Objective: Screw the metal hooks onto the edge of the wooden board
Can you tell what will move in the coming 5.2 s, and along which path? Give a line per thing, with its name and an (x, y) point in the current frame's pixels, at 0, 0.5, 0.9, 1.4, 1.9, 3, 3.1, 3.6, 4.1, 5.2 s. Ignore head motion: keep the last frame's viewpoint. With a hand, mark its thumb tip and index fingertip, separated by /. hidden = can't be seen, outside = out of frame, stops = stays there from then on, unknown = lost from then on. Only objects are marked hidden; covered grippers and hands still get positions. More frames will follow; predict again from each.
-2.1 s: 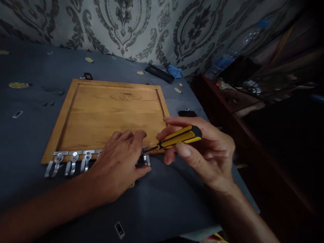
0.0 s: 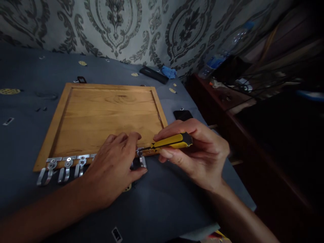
yellow and black screwdriver: (168, 143) (167, 140) (167, 144) (168, 145) (167, 147) (206, 140) (190, 137) (171, 141) (167, 144) hidden
left hand: (140, 165)/(141, 144) (140, 166)/(141, 143) (139, 165)/(140, 143) (139, 164)/(141, 142) (139, 164)/(141, 144) (139, 164)/(141, 142) (139, 164)/(140, 141) (141, 166)/(140, 144) (140, 165)/(142, 143) (143, 164)/(146, 149)
right hand: (156, 150)/(164, 141) (157, 146)/(156, 141) (153, 150)/(162, 143) (150, 150)/(166, 145) (152, 155)/(153, 139) (194, 139)/(178, 133) (188, 139)/(179, 136) (161, 142)/(160, 138) (156, 147)/(153, 141) (130, 127)/(164, 157)

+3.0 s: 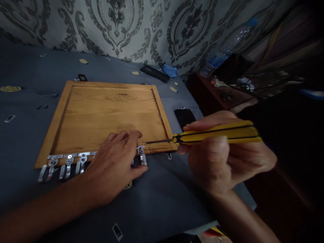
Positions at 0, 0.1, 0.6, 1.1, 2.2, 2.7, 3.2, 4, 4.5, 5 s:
yellow and black screwdriver: (208, 136) (191, 134) (172, 138) (168, 141) hidden hidden (157, 138) (171, 140) (164, 141) (162, 143)
left hand: (140, 162)/(141, 140) (139, 162)/(140, 139) (141, 164)/(141, 142) (140, 163)/(142, 141) (143, 162)/(146, 147) (141, 162)/(142, 148) (140, 161)/(140, 148) (139, 162)/(140, 143) (140, 162)/(139, 150) (138, 161)/(140, 149)
right hand: (195, 135)/(179, 130) (189, 135)/(179, 133) (161, 139)/(161, 135) (157, 144)/(154, 138) (131, 122)/(164, 154) (140, 120)/(163, 150) (154, 109)/(165, 150) (184, 105)/(185, 149) (177, 103)/(175, 152) (176, 113)/(162, 150)

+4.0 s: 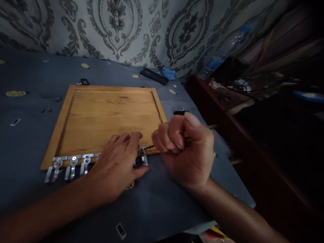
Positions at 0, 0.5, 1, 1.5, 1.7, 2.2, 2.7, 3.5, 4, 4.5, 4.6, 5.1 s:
yellow and black screwdriver: (172, 140) (165, 141) (164, 143) (161, 136) (158, 142) (163, 143) (166, 142) (170, 142) (167, 140) (182, 137) (175, 138) (170, 142)
right hand: (183, 110)/(185, 149) (177, 108)/(176, 152) (177, 117)/(164, 150) (175, 120)/(155, 134) (164, 141)/(146, 136) (166, 146)/(155, 140) unknown

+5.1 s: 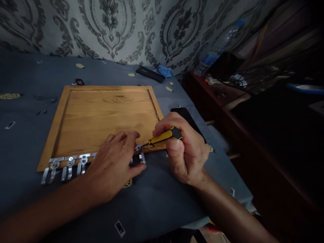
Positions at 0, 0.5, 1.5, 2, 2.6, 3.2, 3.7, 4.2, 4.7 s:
left hand: (140, 162)/(138, 142) (120, 137)/(119, 123) (130, 163)/(133, 140) (130, 164)/(132, 145) (97, 137)/(98, 129) (11, 115)/(22, 111) (26, 127)/(37, 101) (17, 118)/(28, 103) (61, 128)/(65, 117)
right hand: (171, 140)/(154, 139) (167, 146)/(152, 143) (168, 147)/(152, 142) (169, 145)/(154, 143) (170, 142)/(154, 141) (171, 128)/(155, 133) (170, 127)/(155, 133) unknown

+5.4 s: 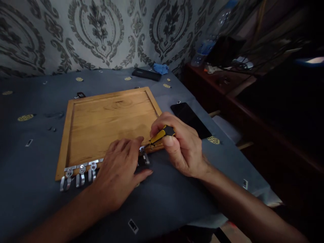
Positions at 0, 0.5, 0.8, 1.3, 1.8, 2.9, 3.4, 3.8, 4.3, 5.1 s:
yellow and black screwdriver: (159, 136) (158, 138) (158, 139) (162, 140) (158, 140) (152, 142) (152, 143) stops
right hand: (163, 137)/(152, 139) (162, 139)/(151, 140) (162, 143)/(151, 142) (170, 141)/(155, 141) (168, 139)/(153, 141) (154, 148)/(155, 128) (157, 147)/(155, 128) (150, 152)/(153, 134) (150, 151)/(152, 135) (151, 152)/(142, 134)

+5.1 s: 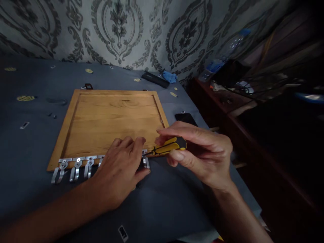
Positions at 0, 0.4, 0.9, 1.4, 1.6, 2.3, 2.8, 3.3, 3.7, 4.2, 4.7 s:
yellow and black screwdriver: (167, 147) (169, 149) (168, 151) (166, 148) (167, 147) (167, 149) (168, 146) (168, 148) (215, 142) (180, 140) (169, 142)
right hand: (165, 156)/(159, 135) (163, 157)/(169, 141) (160, 160)/(168, 146) (163, 158)/(159, 141) (159, 157)/(163, 144) (157, 157)/(160, 145) (162, 155)/(158, 141) (156, 154)/(159, 145) (214, 137)/(199, 130) (177, 139)/(171, 137) (161, 145)/(162, 143)

